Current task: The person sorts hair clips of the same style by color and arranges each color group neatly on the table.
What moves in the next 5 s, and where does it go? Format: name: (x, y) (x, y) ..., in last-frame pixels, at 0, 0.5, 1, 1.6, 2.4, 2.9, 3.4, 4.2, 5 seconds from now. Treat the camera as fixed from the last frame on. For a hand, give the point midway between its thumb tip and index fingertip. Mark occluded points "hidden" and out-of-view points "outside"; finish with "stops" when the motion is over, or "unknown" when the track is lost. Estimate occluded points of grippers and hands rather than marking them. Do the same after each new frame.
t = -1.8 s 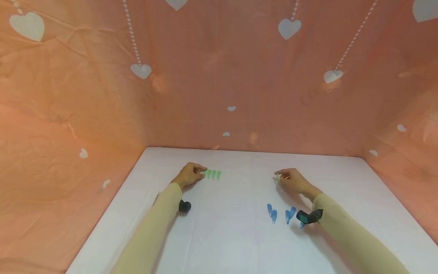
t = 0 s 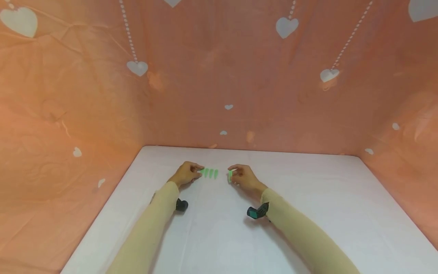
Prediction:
green hair clip: (230, 176) (224, 174) stops
right hand: (227, 175) (220, 173) stops

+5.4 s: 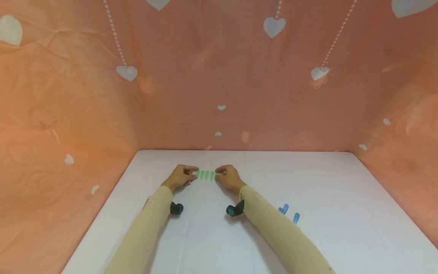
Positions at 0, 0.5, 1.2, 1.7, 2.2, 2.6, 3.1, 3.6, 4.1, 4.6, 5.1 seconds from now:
left hand: (195, 174) (193, 171) (213, 176) (235, 194) (249, 201) (260, 208) stops
right hand: (213, 175) (218, 171) (242, 176) (269, 192) (279, 202) (280, 209) stops

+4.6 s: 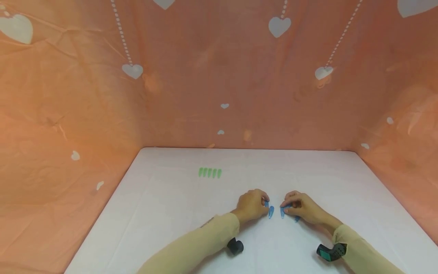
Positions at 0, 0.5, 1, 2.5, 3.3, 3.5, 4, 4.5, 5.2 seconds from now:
blue hair clip: (267, 204) (268, 201) (254, 197) (201, 182) stops
left hand: (266, 206) (264, 205) (253, 199) (198, 184) stops

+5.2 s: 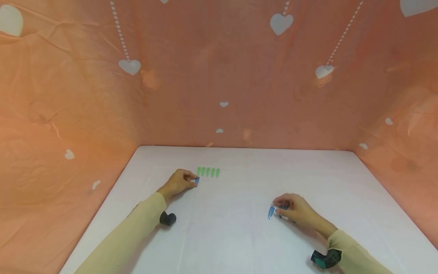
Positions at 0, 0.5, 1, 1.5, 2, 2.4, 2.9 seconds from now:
blue hair clip: (271, 212) (269, 211) (264, 210) (243, 196) (222, 187) (210, 182) (202, 182)
right hand: (272, 207) (264, 210) (259, 211) (240, 196) (219, 187) (207, 181) (199, 181)

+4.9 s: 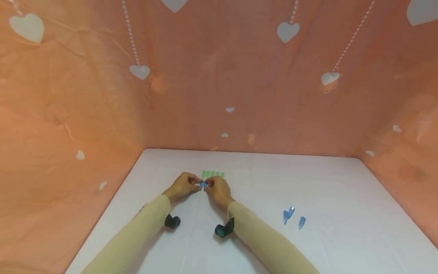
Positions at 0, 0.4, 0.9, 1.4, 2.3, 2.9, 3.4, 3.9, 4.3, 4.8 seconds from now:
right hand: (201, 186) (203, 187) (206, 182) (219, 180) (253, 182) (278, 194) (296, 211) (300, 223) stops

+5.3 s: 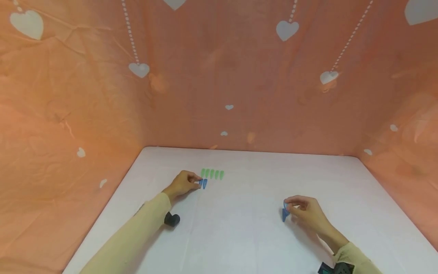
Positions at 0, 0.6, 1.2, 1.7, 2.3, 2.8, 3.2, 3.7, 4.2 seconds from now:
blue hair clip: (285, 206) (256, 197) (237, 191) (225, 189) (215, 184) (211, 183) stops
right hand: (283, 205) (253, 195) (235, 190) (223, 188) (213, 182) (208, 182) stops

